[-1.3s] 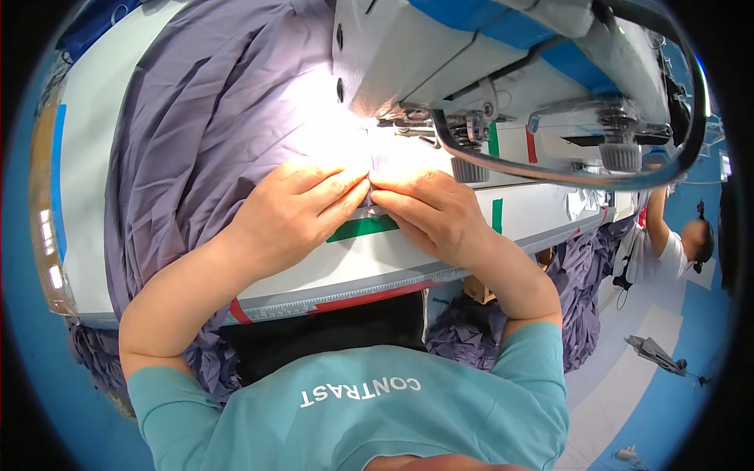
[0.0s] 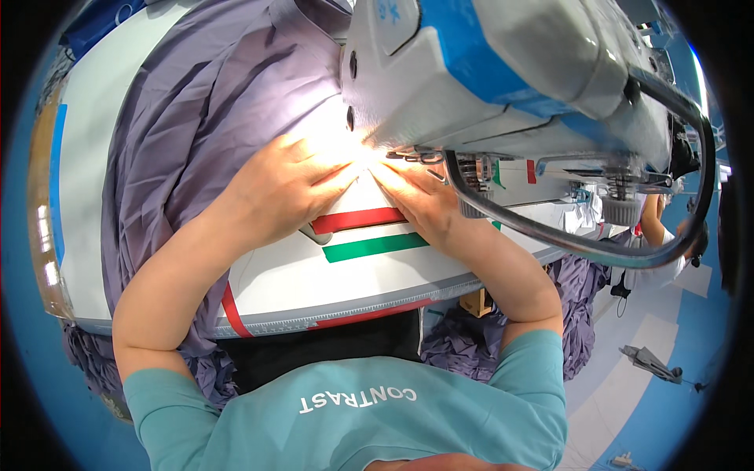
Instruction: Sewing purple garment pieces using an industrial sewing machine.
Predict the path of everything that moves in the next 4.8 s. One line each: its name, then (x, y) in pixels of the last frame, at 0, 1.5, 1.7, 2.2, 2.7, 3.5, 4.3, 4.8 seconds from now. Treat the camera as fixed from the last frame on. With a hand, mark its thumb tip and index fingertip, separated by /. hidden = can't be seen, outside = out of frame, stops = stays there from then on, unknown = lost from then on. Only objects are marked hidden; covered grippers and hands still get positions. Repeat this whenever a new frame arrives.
purple zippered garment: (212, 130) (202, 287) (197, 330) (252, 469) outside outside outside outside
left hand: (333, 192)/(356, 172) (129, 191)/(127, 170) (57, 309)/(50, 301) (220, 464)/(187, 391) unknown
right hand: (394, 190)/(375, 171) (366, 289)/(360, 285) (339, 267)/(328, 263) (226, 433)/(227, 444) (209, 397)/(187, 376) (165, 380)/(151, 384) unknown

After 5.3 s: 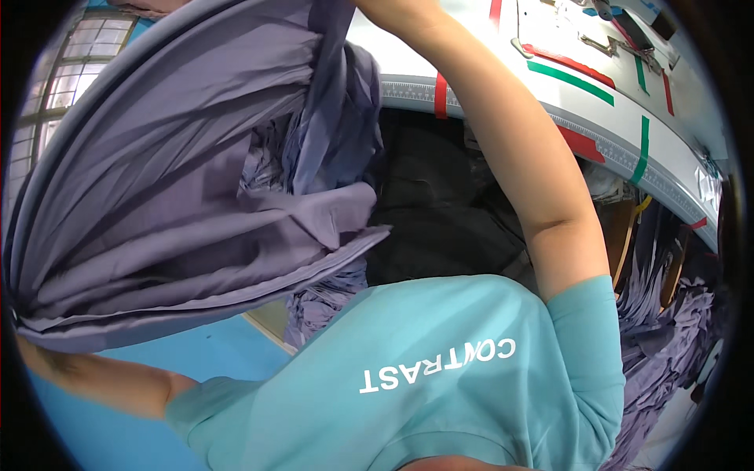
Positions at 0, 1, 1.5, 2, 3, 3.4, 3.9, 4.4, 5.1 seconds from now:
purple zippered garment: (206, 188) (292, 141) (272, 112) (401, 82) (418, 61) (406, 59) (404, 73) stops
right hand: outside (310, 70)/(312, 63) (447, 39)/(427, 24) (576, 152)/(568, 132) (513, 120)/(495, 76) (481, 124)/(465, 73) (480, 116)/(473, 113) (492, 99)/(499, 109) (478, 128)/(482, 113)

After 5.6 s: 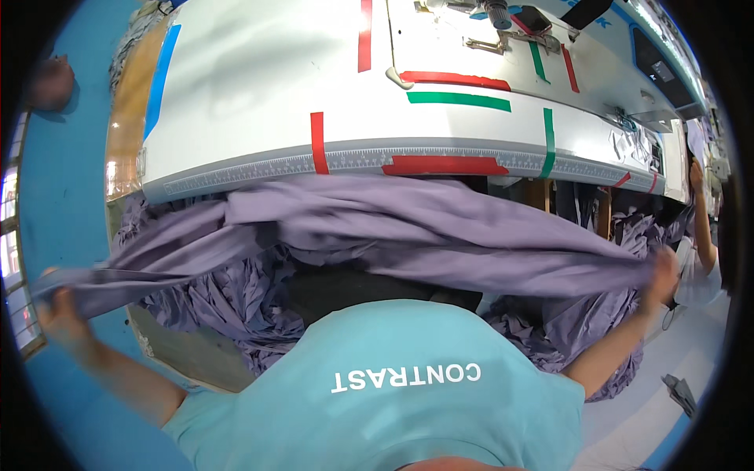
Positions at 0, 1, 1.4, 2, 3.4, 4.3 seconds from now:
purple zippered garment: (365, 230) (347, 152) (372, 164) (394, 153) (400, 152) (402, 151)
left hand: (54, 277)/(48, 263) (398, 22)/(390, 15) (401, 73)/(425, 70) (398, 84)/(430, 70) (404, 88)/(431, 66) (400, 82)/(428, 63)
right hand: (659, 248)/(663, 238) (391, 274)/(384, 264) (396, 253)/(396, 246) (475, 127)/(476, 112) (453, 126)/(456, 113) (448, 111)/(441, 101)

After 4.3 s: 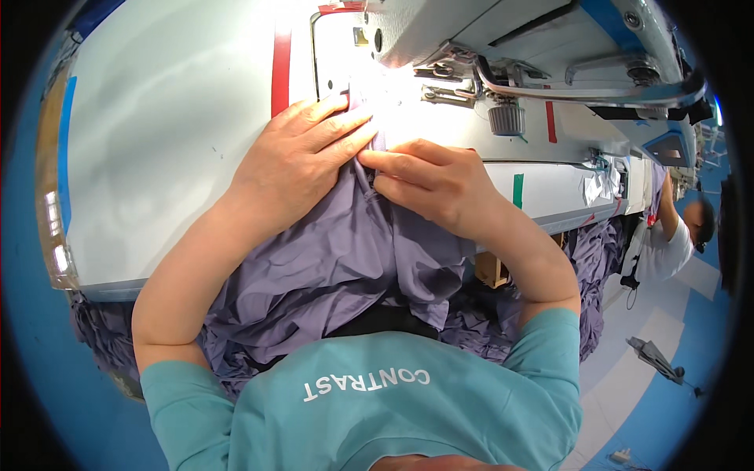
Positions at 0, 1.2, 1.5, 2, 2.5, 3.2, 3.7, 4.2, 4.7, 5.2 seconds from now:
purple zippered garment: (342, 259) (340, 256) (341, 259) (346, 257) (348, 251) (349, 251) (352, 244) (355, 241) (343, 240) (294, 230)
left hand: (332, 155)/(369, 125) (341, 170)/(381, 148) (348, 184)/(391, 143) (351, 194)/(395, 139) (352, 191)/(393, 142) (362, 190)/(393, 139) (365, 172)/(392, 119) (355, 170)/(391, 116) (361, 155)/(380, 111) (237, 222)/(220, 154)
right hand: (395, 193)/(387, 183) (390, 120)/(391, 111) (389, 118)/(392, 114) (391, 110)/(397, 112) (400, 109)/(401, 104) (400, 117)/(392, 100) (406, 100)/(401, 90) (408, 99)/(407, 91) (409, 97)/(406, 82) (387, 294)/(379, 284)

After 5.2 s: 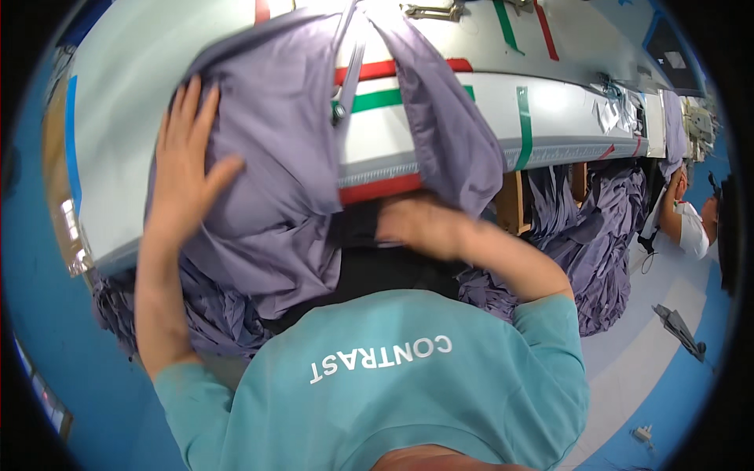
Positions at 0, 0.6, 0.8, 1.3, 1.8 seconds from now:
purple zippered garment: (295, 165) (295, 179) (306, 171) (336, 170) (343, 164)
left hand: (236, 162)/(215, 97) (230, 177)/(221, 110) (290, 238)/(295, 190) (430, 290)/(432, 263) (424, 282)/(424, 269)
right hand: (400, 232)/(392, 223) (319, 319)/(302, 283) (411, 267)/(406, 257) (481, 220)/(471, 172) (451, 135)/(459, 128)

